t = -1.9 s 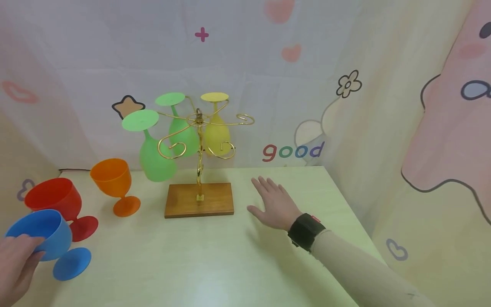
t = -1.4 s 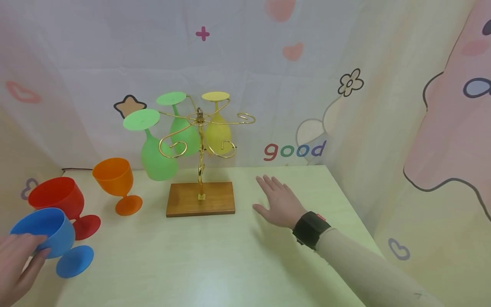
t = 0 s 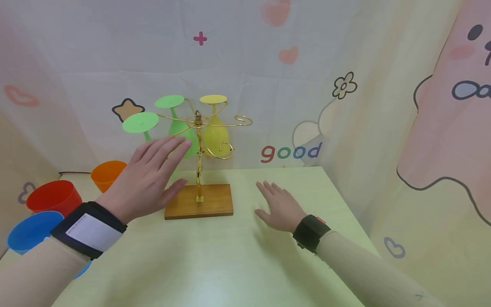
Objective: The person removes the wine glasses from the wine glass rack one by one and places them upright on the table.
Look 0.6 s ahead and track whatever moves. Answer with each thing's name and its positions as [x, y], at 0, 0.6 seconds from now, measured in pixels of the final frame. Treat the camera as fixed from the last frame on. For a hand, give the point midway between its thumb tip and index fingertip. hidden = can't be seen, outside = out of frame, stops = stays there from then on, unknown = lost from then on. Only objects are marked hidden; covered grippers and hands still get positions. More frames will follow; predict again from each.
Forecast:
left hand: [193, 162] [195, 151]

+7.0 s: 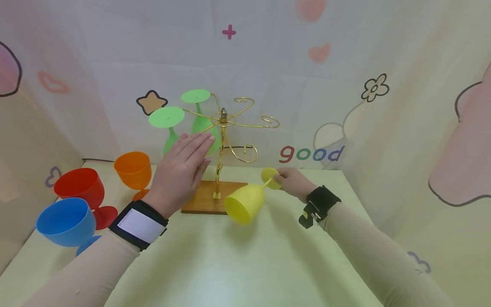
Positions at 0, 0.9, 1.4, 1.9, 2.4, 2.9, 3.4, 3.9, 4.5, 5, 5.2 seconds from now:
yellow plastic wine glass: [249, 200] [234, 197] [227, 201] [221, 204] [208, 207] [166, 204] [139, 209] [136, 213] stops
left hand: [218, 150] [226, 213] [228, 219] [219, 218] [203, 216] [167, 218] [140, 224] [138, 223] [141, 216] [154, 201] [159, 201]
right hand: [273, 177] [252, 194] [247, 196] [244, 195] [251, 185] [255, 186] unknown

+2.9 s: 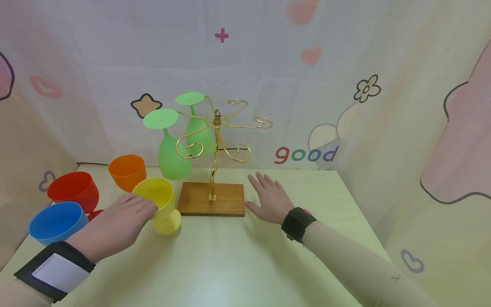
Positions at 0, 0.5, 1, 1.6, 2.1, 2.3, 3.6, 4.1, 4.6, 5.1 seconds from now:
yellow plastic wine glass: [160, 206] [133, 211] [130, 216] stops
left hand: [162, 219] [134, 226] [133, 225] [135, 219] [148, 203] [153, 203] [156, 189] [174, 130] stops

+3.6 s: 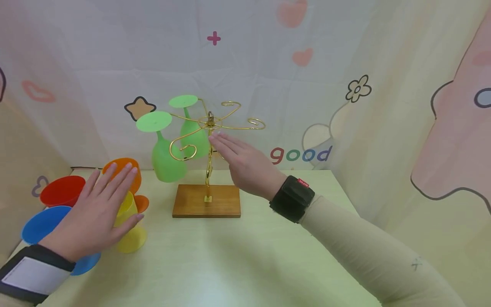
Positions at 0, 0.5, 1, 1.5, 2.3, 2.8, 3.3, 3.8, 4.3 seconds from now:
green plastic wine glass: [166, 152] [166, 152] [168, 153] [166, 155] [183, 154] [176, 158] [167, 169] [173, 203] [196, 229]
left hand: [151, 191] [168, 132] [169, 130] [168, 129] [182, 126] [187, 131] [170, 141] [174, 171] [193, 190]

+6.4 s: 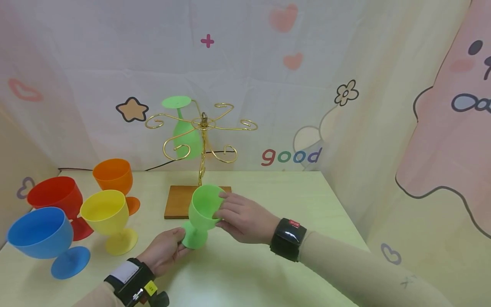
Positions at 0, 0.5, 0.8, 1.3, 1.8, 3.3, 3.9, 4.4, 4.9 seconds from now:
green plastic wine glass: [203, 214] [218, 203] [238, 191] [274, 175] [291, 177] stops
left hand: [194, 225] [193, 205] [197, 209] unknown
right hand: [220, 218] [231, 208] [247, 192] [277, 176] [292, 176] [277, 162] [242, 155] [221, 157] [220, 157]

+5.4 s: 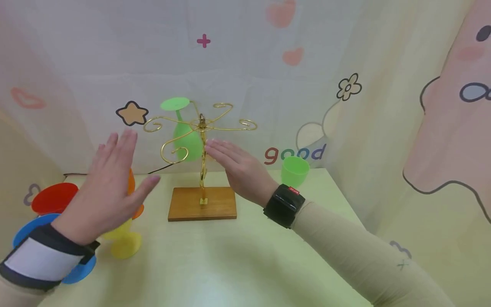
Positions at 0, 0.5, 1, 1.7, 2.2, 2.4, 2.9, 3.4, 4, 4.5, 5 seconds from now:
green plastic wine glass: [186, 136] [186, 136] [189, 136] [187, 135] [189, 141] [186, 144] [164, 150] [150, 166] [160, 202] [192, 229] [210, 247]
left hand: [159, 156] [181, 96] [192, 108] [193, 106] [195, 110] [192, 112] [165, 115] [153, 135] [167, 166] [191, 186] [197, 207]

